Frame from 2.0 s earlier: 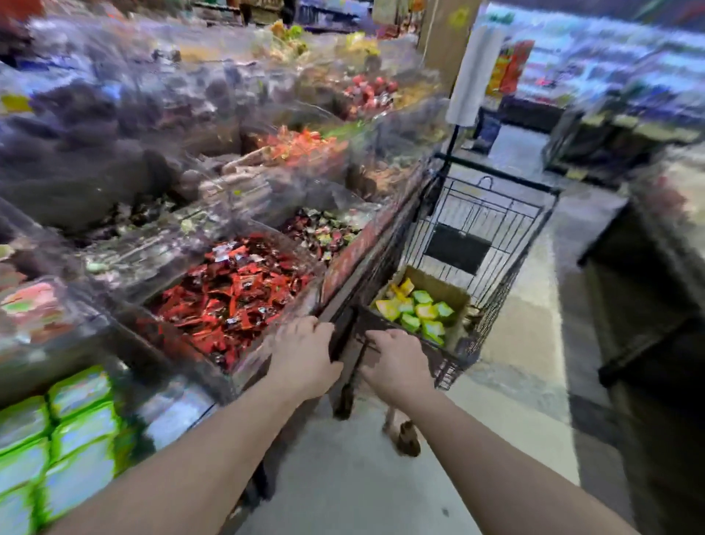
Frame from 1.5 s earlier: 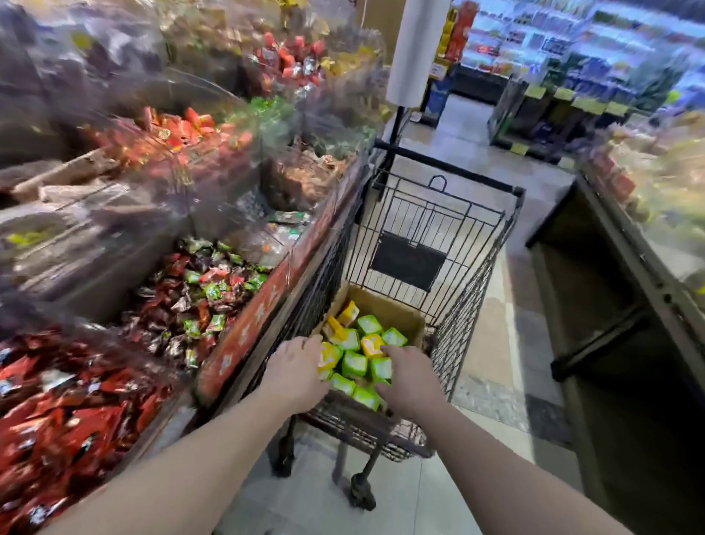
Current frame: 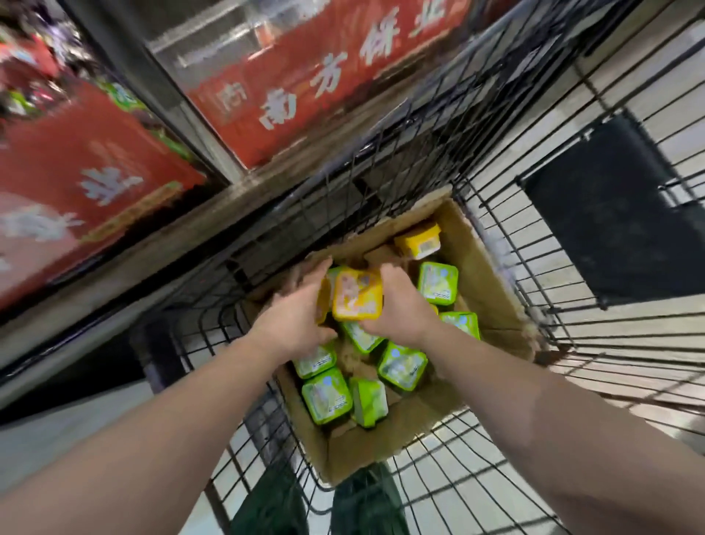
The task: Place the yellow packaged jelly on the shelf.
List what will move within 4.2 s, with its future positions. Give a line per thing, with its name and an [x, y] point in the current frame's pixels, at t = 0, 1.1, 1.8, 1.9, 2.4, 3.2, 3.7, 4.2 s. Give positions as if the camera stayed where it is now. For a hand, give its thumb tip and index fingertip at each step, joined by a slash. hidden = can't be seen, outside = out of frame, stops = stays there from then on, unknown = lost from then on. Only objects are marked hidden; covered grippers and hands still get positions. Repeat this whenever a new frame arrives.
yellow jelly cup: [323, 299] [228, 386] hidden hidden hidden hidden outside hidden
yellow jelly cup: [358, 293] [309, 387] hidden hidden hidden outside outside outside
left hand: [338, 333]/[326, 257] [219, 442]/[230, 333] unknown
right hand: [360, 323]/[372, 277] [318, 437]/[328, 339] unknown

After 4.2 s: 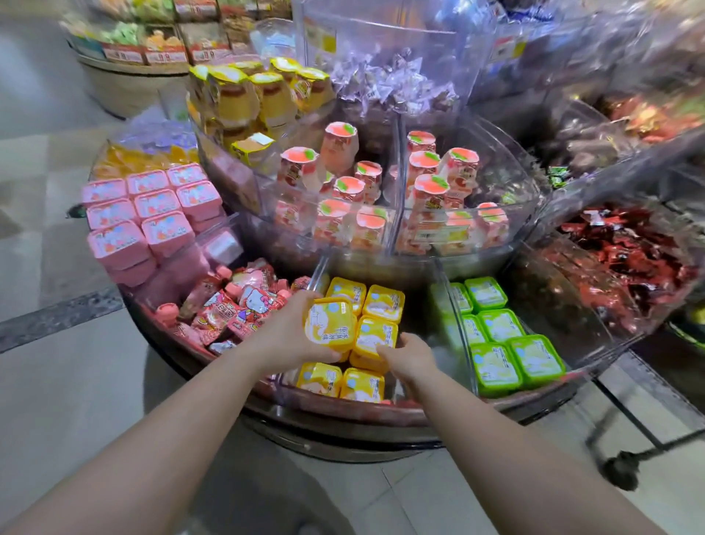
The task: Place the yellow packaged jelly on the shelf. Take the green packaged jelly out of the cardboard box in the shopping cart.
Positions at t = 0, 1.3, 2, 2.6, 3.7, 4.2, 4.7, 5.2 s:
yellow jelly cup: [331, 323] [334, 358] [318, 370] stops
yellow jelly cup: [695, 316] [695, 316] [695, 316] [695, 316] [695, 316] [695, 316] [695, 316] outside
left hand: [342, 360]/[324, 298] [315, 331]/[308, 285] [309, 322]/[306, 292] [536, 296]/[512, 261] outside outside outside/[690, 310] outside/[692, 310]
right hand: [376, 345]/[386, 345] [351, 369]/[357, 351] [341, 374]/[350, 360] [572, 315]/[573, 296] outside outside outside outside

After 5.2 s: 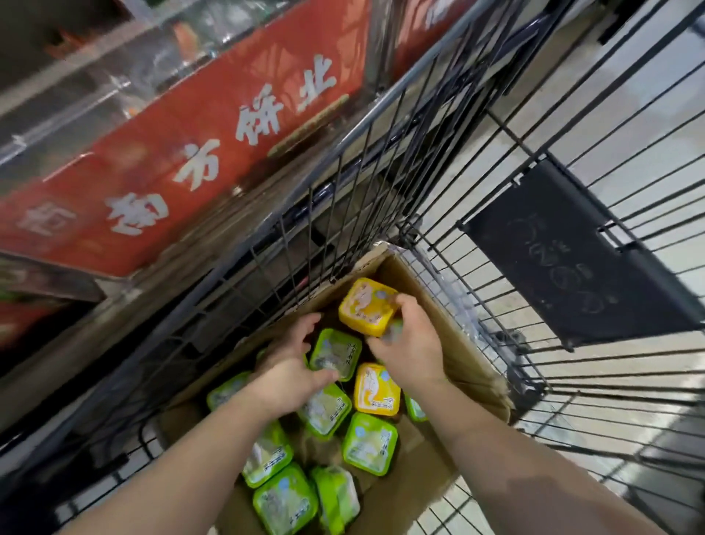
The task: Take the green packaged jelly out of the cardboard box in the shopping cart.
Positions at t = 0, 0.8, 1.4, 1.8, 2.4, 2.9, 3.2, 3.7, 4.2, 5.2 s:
yellow jelly cup: [368, 306] [304, 390] [310, 408] [224, 479] hidden hidden hidden hidden hidden outside
yellow jelly cup: [377, 389] [377, 378] [379, 389] [288, 481] hidden hidden hidden hidden hidden hidden
left hand: [337, 376]/[319, 312] [305, 433]/[293, 357] [311, 465]/[300, 377] outside/[181, 476] unknown
right hand: [367, 337]/[385, 302] [379, 420]/[391, 366] [377, 425]/[386, 358] outside/[276, 429] unknown

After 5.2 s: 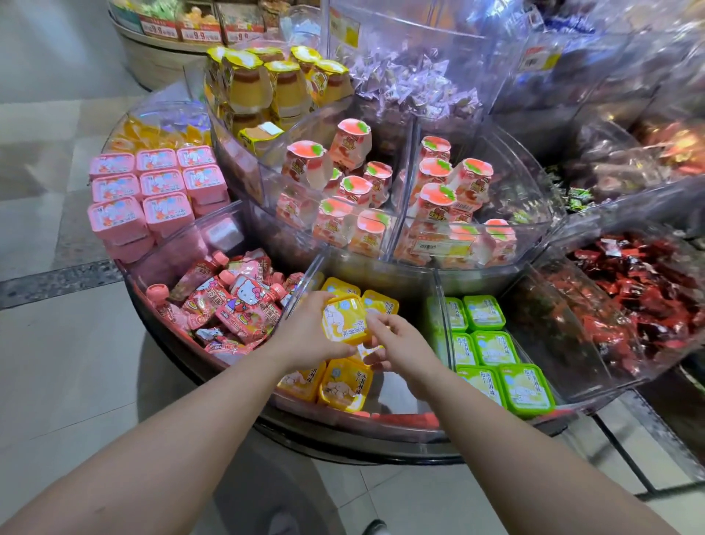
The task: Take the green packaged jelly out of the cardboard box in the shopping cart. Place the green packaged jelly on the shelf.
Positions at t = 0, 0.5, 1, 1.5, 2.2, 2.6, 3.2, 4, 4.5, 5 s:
yellow jelly cup: [346, 320] [346, 319] [336, 291] [346, 291] stops
left hand: [357, 349]/[333, 292] [354, 352]/[316, 306] [339, 348]/[329, 308] [343, 331]/[341, 317] outside outside outside outside outside outside
right hand: [365, 319]/[367, 324] [356, 326]/[367, 309] [347, 299]/[365, 283] [361, 309]/[365, 295] outside outside outside outside outside outside

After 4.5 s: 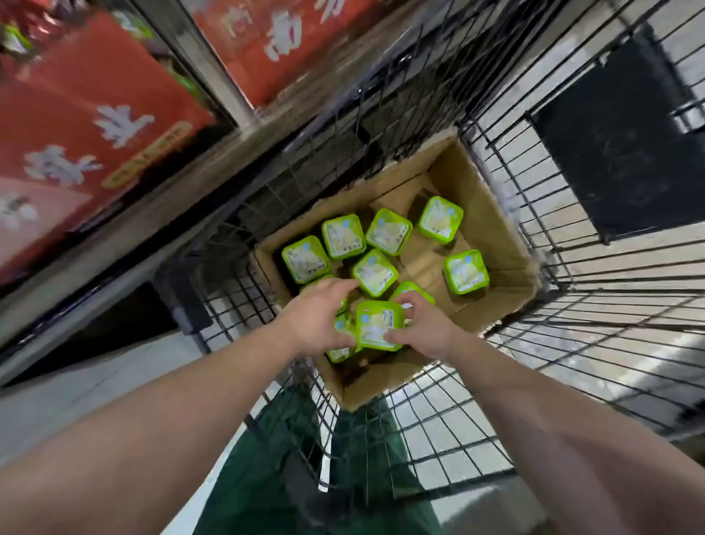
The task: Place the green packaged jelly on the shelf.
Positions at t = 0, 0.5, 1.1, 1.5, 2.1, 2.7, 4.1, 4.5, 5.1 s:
green jelly cup: [378, 325] [353, 320] [332, 310] [220, 383] outside outside outside outside hidden
green jelly cup: [412, 297] [408, 303] [395, 312] [338, 381] outside outside outside outside hidden
left hand: [357, 343]/[356, 275] [355, 331]/[348, 297] [332, 329]/[325, 288] [203, 426]/[218, 370] outside outside outside outside unknown
right hand: [386, 339]/[392, 306] [403, 316]/[421, 282] [404, 315]/[405, 300] [342, 411]/[341, 379] outside outside outside outside unknown

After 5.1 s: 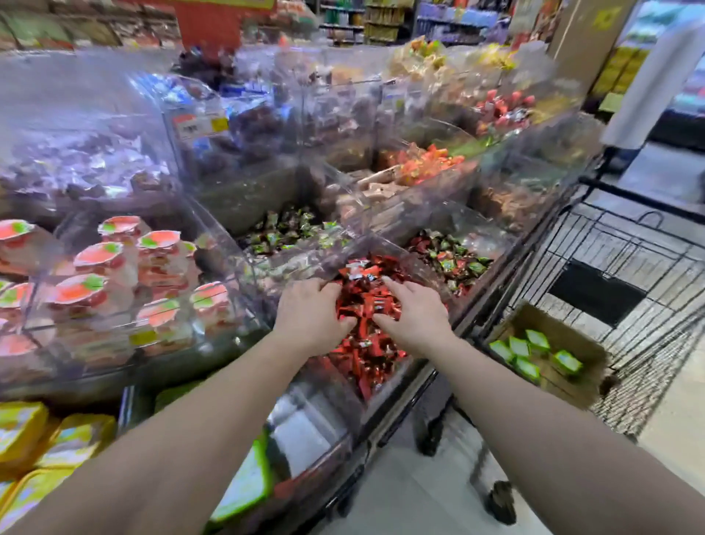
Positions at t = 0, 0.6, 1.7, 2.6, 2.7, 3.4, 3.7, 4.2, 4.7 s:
green jelly cup: [544, 396] [544, 396] [537, 401] [511, 350] [514, 348] [584, 316] [544, 321] [190, 431] [95, 424]
green jelly cup: [517, 380] [517, 380] [517, 380] [515, 386] [529, 377] [590, 313] [555, 298] [241, 367] [193, 386]
left hand: [359, 316]/[338, 287] [593, 314]/[569, 287] [531, 376]/[512, 356] [512, 353]/[491, 344] [515, 351]/[494, 342] [569, 325]/[570, 319] [534, 330]/[517, 321] [193, 437]/[189, 434] [101, 429]/[99, 427]
right hand: [372, 312]/[386, 278] [614, 326]/[621, 303] [544, 401]/[537, 400] [520, 389]/[514, 384] [532, 380]/[528, 376] [593, 321]/[582, 316] [559, 303]/[542, 291] [255, 368]/[249, 360] [203, 370]/[210, 359]

